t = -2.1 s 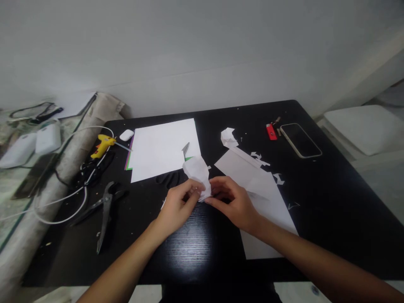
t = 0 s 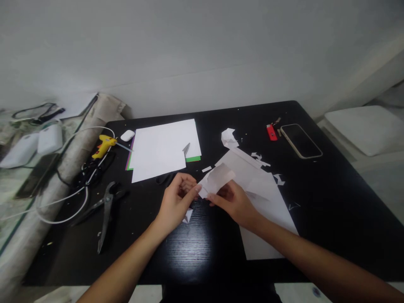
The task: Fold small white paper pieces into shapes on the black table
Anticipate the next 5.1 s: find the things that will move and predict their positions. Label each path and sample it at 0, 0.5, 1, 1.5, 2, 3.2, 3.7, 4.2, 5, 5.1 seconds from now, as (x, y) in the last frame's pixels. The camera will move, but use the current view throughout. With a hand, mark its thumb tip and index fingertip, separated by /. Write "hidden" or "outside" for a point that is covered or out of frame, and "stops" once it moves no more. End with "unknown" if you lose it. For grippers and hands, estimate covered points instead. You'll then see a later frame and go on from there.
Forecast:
creased white paper piece: (215, 179) (213, 187) (207, 198) (211, 199) (213, 201) (211, 199) (212, 201) (216, 214) (217, 218) (216, 220)
left hand: (201, 186)/(196, 183) (204, 190)/(196, 184) (206, 191)/(202, 190) (204, 190)/(194, 187) (206, 192)/(198, 189) (202, 188)/(202, 187) (206, 193)/(207, 191) (206, 193)/(211, 190) stops
right hand: (208, 194)/(210, 184) (215, 192)/(206, 186) (213, 193)/(205, 192) (210, 194)/(208, 188) (210, 195)/(208, 188) (216, 191)/(209, 189) (215, 191)/(207, 189) (213, 193)/(207, 192) (212, 194)/(210, 196) (211, 195)/(210, 196)

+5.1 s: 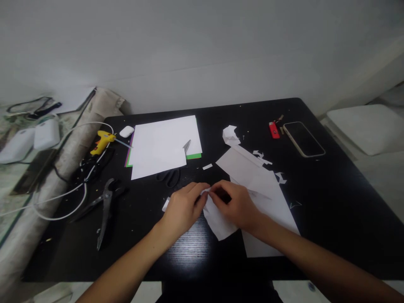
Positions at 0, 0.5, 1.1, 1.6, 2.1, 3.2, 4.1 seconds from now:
creased white paper piece: (217, 218) (205, 215) (192, 213) (186, 211) (191, 219) (188, 218) (196, 223)
left hand: (206, 193)/(211, 187) (202, 191)/(206, 186) (202, 195)/(209, 190) (206, 196)/(207, 194) (207, 200)/(211, 196) stops
right hand: (212, 192)/(210, 194) (213, 190)/(206, 183) (210, 193)/(206, 186) (209, 194)/(207, 188) (209, 195)/(207, 189) (209, 195)/(208, 189) (207, 204)/(207, 190)

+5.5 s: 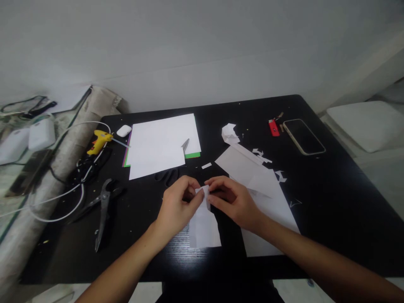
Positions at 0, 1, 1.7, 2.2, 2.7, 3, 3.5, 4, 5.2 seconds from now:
creased white paper piece: (205, 222) (214, 218) (216, 223) (218, 221) (223, 207) (225, 208) (199, 191) (191, 173) (189, 175)
left hand: (201, 191)/(198, 191) (204, 193)/(205, 192) (204, 194)/(206, 193) (202, 192)/(209, 191) (207, 203)/(208, 181) (210, 204)/(207, 176) (206, 194)/(200, 175) (192, 184)/(177, 163) (202, 190)/(206, 186)
right hand: (208, 199)/(210, 192) (212, 194)/(207, 192) (213, 195)/(209, 196) (210, 194)/(211, 195) (211, 191)/(210, 180) (214, 189)/(209, 183) (211, 190)/(209, 178) stops

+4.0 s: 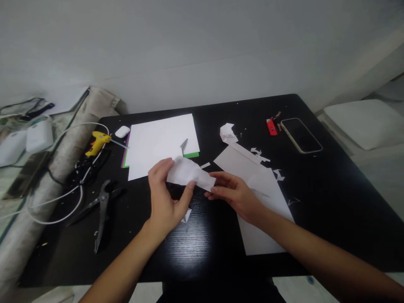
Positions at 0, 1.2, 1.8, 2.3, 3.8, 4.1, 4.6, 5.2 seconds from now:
creased white paper piece: (189, 173) (188, 175) (189, 173) (189, 172) (188, 170) (189, 171) (189, 171) (198, 163)
left hand: (191, 184)/(176, 163) (200, 190)/(205, 186) (198, 191)/(207, 189) (199, 193)/(208, 191) (203, 192)/(207, 189) (202, 192)/(206, 190) (203, 191)/(207, 188) (200, 189)/(207, 187)
right hand: (210, 190)/(207, 176) (207, 192)/(206, 176) (207, 191)/(206, 177) (207, 192)/(206, 178) (207, 193)/(209, 179) (206, 194)/(208, 178) (205, 193)/(208, 183) (208, 191)/(211, 169)

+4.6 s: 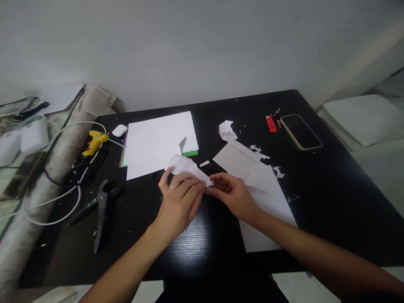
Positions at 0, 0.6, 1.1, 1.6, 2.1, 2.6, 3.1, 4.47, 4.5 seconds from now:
creased white paper piece: (188, 169) (197, 161) (209, 164) (216, 172) (213, 170) (216, 172) stops
left hand: (202, 189)/(206, 186) (199, 187)/(206, 185) (199, 187)/(198, 179) (203, 188)/(204, 184) (202, 192)/(206, 190) (203, 193)/(207, 191) (201, 193)/(207, 190) (202, 189)/(204, 186) (202, 189)/(204, 186)
right hand: (204, 191)/(207, 181) (208, 190)/(211, 167) (212, 187)/(210, 188) (206, 192)/(209, 190) (209, 186)/(210, 188) (208, 187)/(209, 190) (208, 186)/(207, 191) (207, 191)/(209, 188) (207, 190)/(209, 187)

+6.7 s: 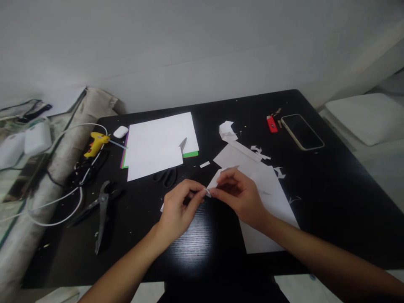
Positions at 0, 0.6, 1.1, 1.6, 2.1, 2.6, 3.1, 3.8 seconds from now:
creased white paper piece: (216, 178) (213, 171) (214, 170) (204, 166) (204, 167) (196, 181) (195, 178) (195, 183)
left hand: (203, 193)/(204, 192) (203, 192)/(204, 189) (204, 192)/(203, 188) (205, 186)/(199, 188) (200, 190)/(194, 186) (200, 197)/(200, 189) (203, 204)/(204, 199) (201, 198)/(204, 194)
right hand: (210, 192)/(219, 184) (209, 193)/(216, 183) (209, 190)/(214, 184) (207, 192)/(214, 177) (208, 189)/(211, 179) (206, 197)/(206, 193) (208, 197)/(207, 195) (207, 193)/(207, 189)

